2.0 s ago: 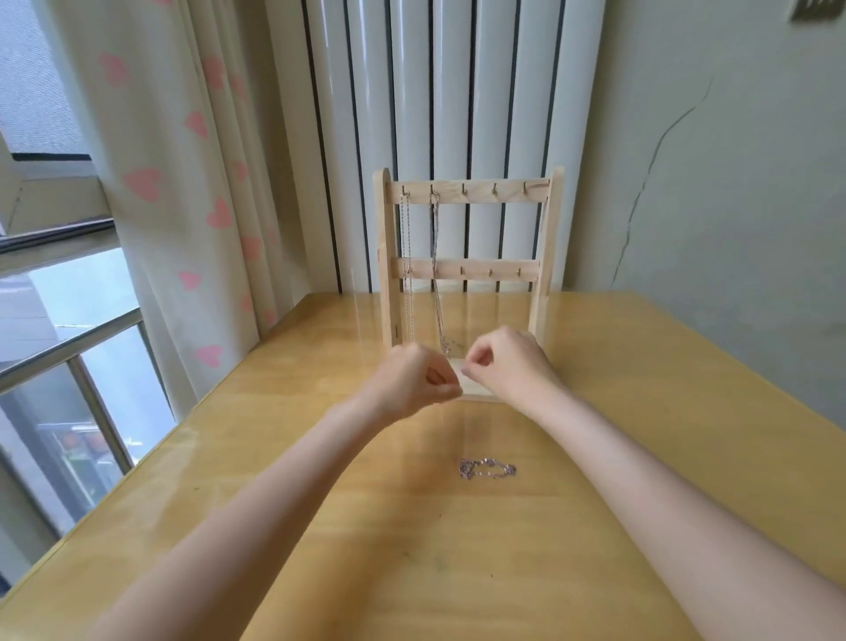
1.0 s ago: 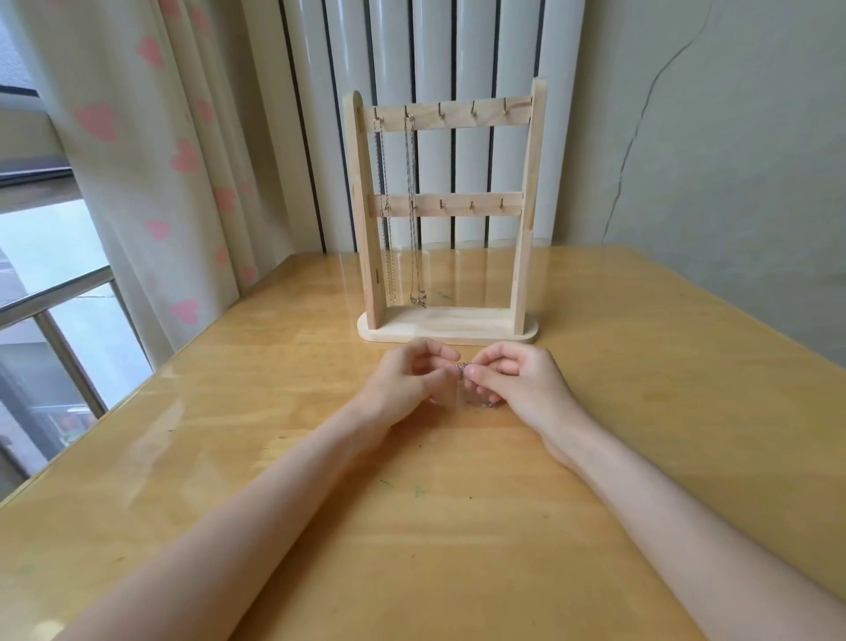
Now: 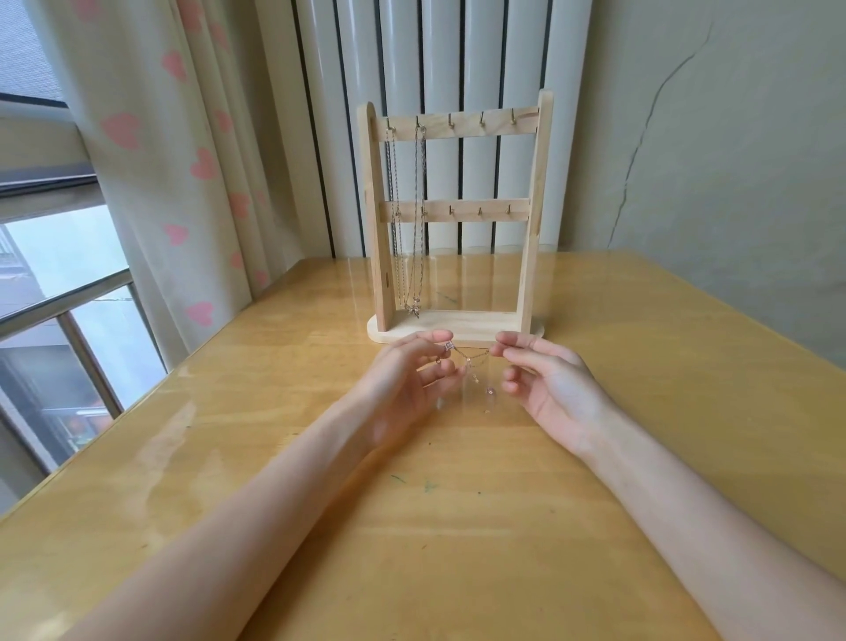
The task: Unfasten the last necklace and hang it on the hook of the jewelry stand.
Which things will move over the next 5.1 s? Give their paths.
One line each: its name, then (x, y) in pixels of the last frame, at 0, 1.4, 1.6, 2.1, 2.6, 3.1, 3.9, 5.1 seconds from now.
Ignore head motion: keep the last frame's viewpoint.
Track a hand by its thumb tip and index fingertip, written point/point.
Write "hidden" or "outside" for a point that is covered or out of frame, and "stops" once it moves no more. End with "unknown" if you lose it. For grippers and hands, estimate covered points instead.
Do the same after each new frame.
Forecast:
thin silver necklace with pendant: (475, 373) (470, 383) (466, 385) (467, 391) (473, 395) (465, 415) stops
left hand: (448, 345)/(455, 333) (419, 315)/(468, 352) (412, 314)/(461, 351) (453, 351)/(463, 353) (471, 379)/(473, 383) (468, 386)/(466, 382) (478, 395)/(481, 398) (471, 387)/(465, 386)
right hand: (498, 356)/(492, 338) (469, 366)/(465, 373) (465, 367)/(460, 373) (476, 366)/(471, 374) (472, 371)/(470, 383) (483, 376)/(495, 390) (471, 398)/(474, 408) (469, 389)/(471, 395)

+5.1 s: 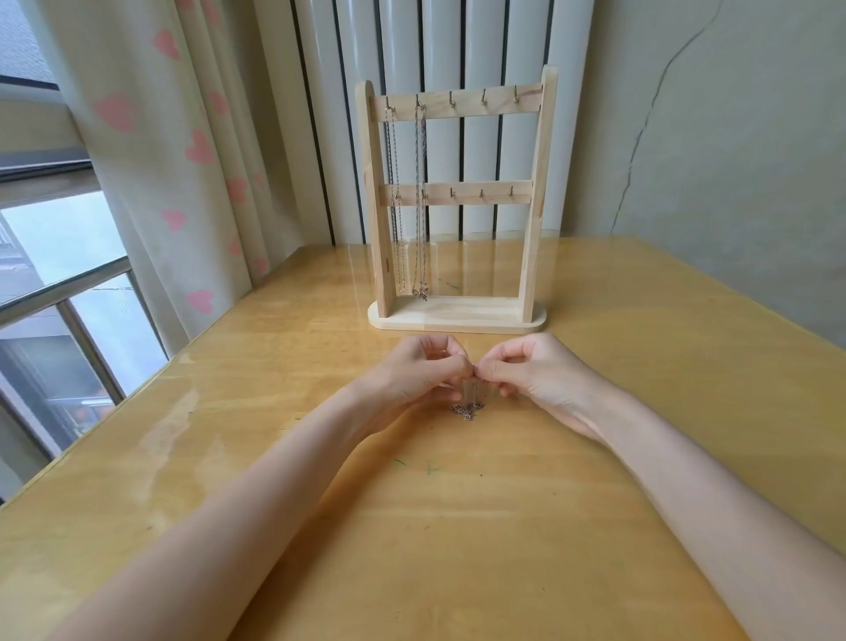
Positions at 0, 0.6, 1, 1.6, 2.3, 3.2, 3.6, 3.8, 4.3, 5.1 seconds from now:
thin silver necklace with pendant: (469, 399) (468, 405) (469, 399) (471, 396) (466, 396) (475, 371) (471, 385) (471, 384) (470, 390) (465, 398)
left hand: (473, 372)/(466, 370) (474, 384)/(474, 376) (465, 373)/(472, 374) (472, 366)/(472, 365) (459, 364)/(463, 358) (447, 331)/(450, 340) (466, 339)/(464, 343) (479, 343)/(470, 350) (476, 336)/(472, 344) (471, 344)/(472, 349)
right hand: (471, 373)/(473, 379) (475, 377)/(477, 383) (472, 366)/(474, 372) (474, 366)/(474, 374) (479, 363)/(482, 351) (490, 323)/(491, 328) (475, 344)/(475, 350) (490, 328)/(493, 334) (476, 340)/(467, 339) (476, 345)/(471, 348)

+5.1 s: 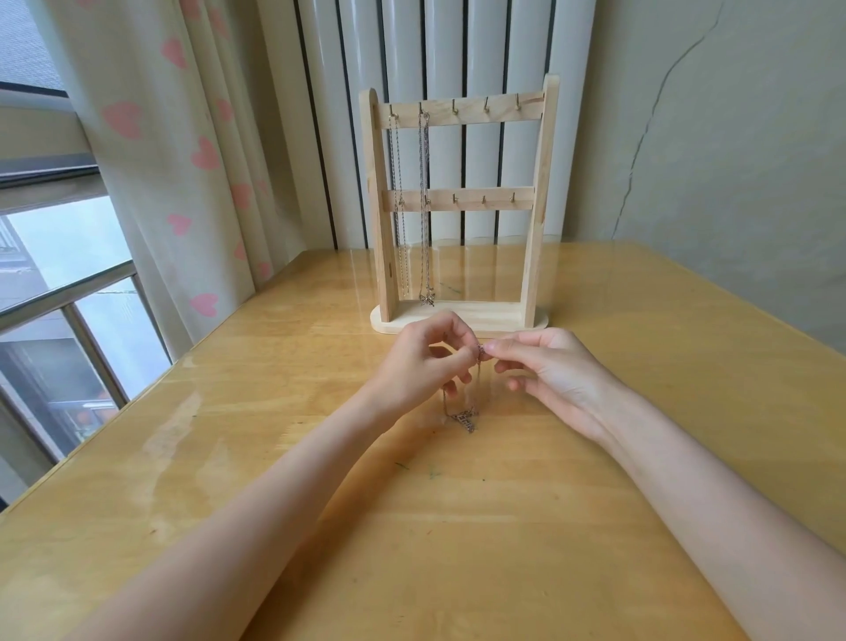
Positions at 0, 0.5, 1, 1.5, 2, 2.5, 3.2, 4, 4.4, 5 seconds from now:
left hand: (474, 349)/(474, 354) (473, 368)/(475, 377) (472, 380)/(474, 394) (463, 364)/(471, 377) (469, 392)/(465, 388) (475, 354)/(475, 364) (470, 359)/(475, 368) (472, 376)/(472, 378) (467, 348)/(460, 356) (484, 355)/(485, 344)
right hand: (478, 350)/(474, 353) (474, 366)/(486, 376) (470, 380)/(484, 385) (463, 362)/(463, 364) (469, 376)/(477, 382) (476, 348)/(478, 353) (473, 363)/(472, 379) (476, 363)/(481, 370) (473, 375)/(483, 367) (487, 346)/(492, 333)

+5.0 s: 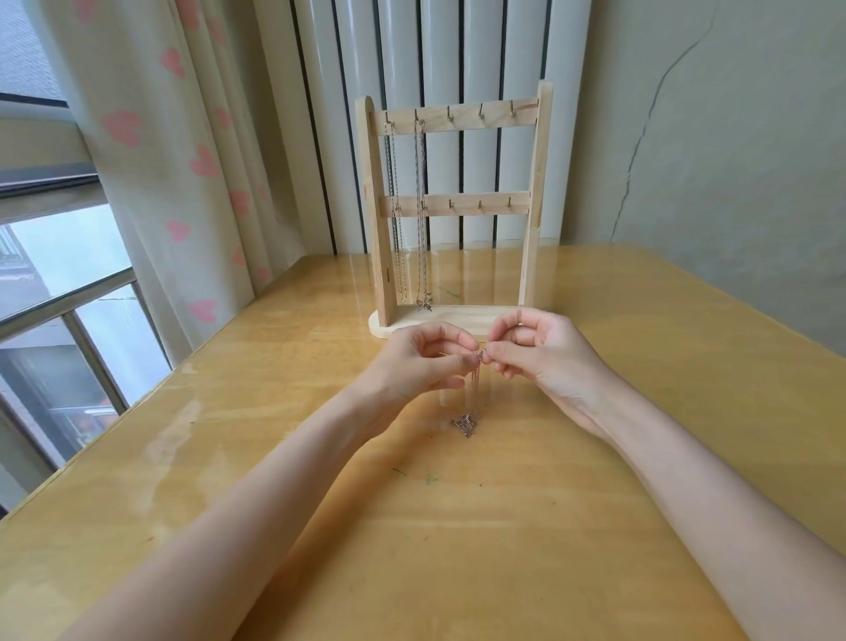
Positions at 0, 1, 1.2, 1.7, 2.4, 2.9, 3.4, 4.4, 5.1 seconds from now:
left hand: (481, 360)/(481, 349) (475, 366)/(473, 363) (474, 359)/(474, 357) (469, 362)/(458, 343) (469, 346)/(476, 354) (480, 356)/(477, 369) (456, 322)/(465, 335) (482, 358)/(482, 356) (488, 359)/(486, 369)
right hand: (483, 351)/(488, 338) (474, 363)/(474, 365) (474, 357)/(471, 362) (469, 360)/(471, 361) (477, 360)/(485, 363) (475, 360)/(482, 365) (485, 352)/(492, 355) (482, 351)/(495, 353) (486, 355)/(507, 350)

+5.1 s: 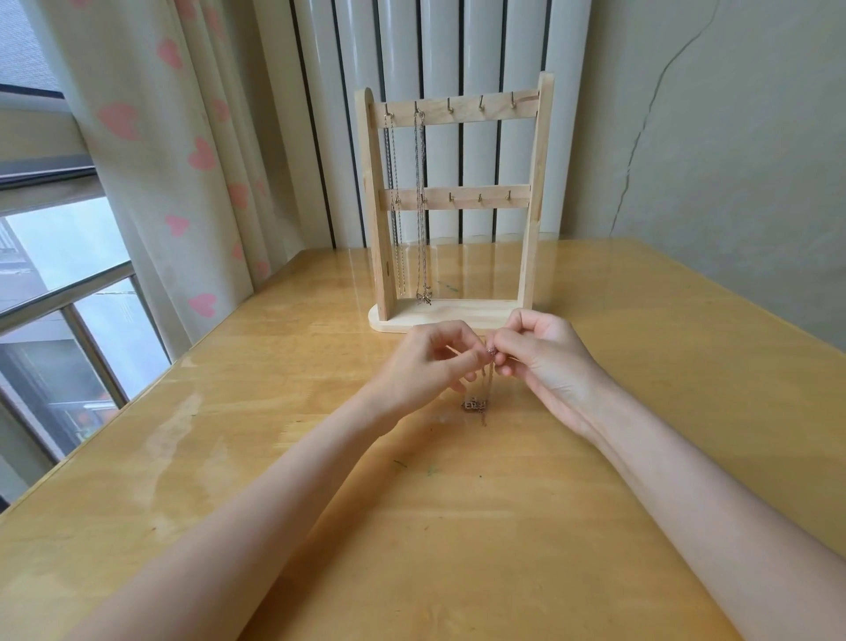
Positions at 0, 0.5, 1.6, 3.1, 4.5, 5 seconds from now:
left hand: (488, 352)/(486, 362) (475, 354)/(478, 361) (466, 362)/(466, 355) (470, 342)/(461, 333) (475, 373)/(469, 379) (469, 335)/(471, 341)
right hand: (486, 348)/(507, 343) (477, 360)/(485, 337) (484, 347)/(487, 359) (472, 356)/(471, 364) (484, 354)/(497, 363) (471, 352)/(473, 358)

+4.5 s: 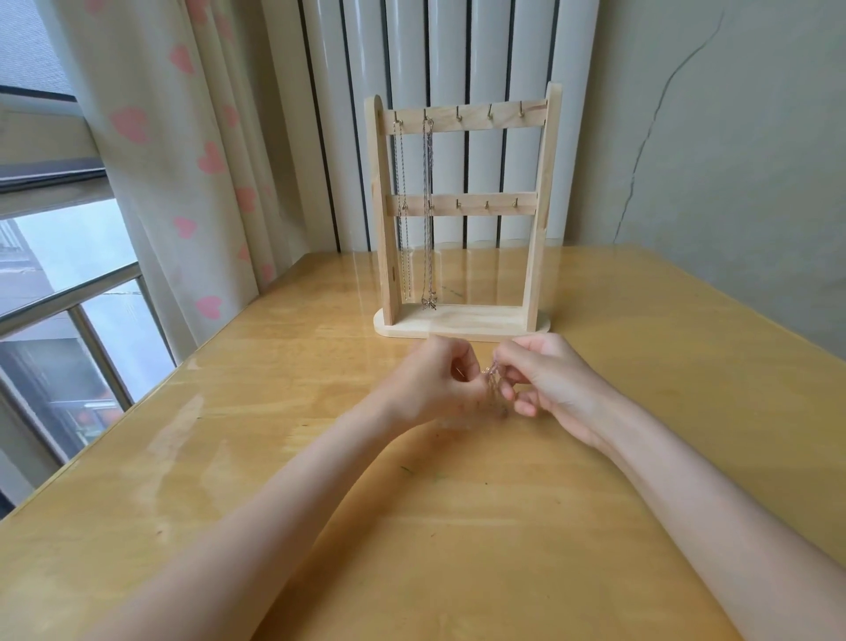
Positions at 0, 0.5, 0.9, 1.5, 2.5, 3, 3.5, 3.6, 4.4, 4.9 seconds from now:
thin silver necklace with pendant: (493, 385) (483, 387) (481, 385) (483, 378) (480, 386) (477, 373) stops
left hand: (482, 379)/(475, 385) (475, 342)/(478, 348) (478, 335)/(471, 337) (476, 339)/(476, 338) (475, 346)/(484, 358) (478, 343)/(478, 356) (481, 358)/(479, 368) (473, 353)/(475, 363) (458, 342)/(460, 349) (482, 350)/(473, 360)
right hand: (490, 360)/(503, 370) (477, 358)/(480, 365) (488, 353)/(498, 354) (485, 350)/(490, 349) (486, 340)/(484, 354) (491, 347)/(491, 349) (487, 348)/(489, 352) (483, 356)/(486, 357) (507, 330)/(510, 334) (520, 327)/(516, 325)

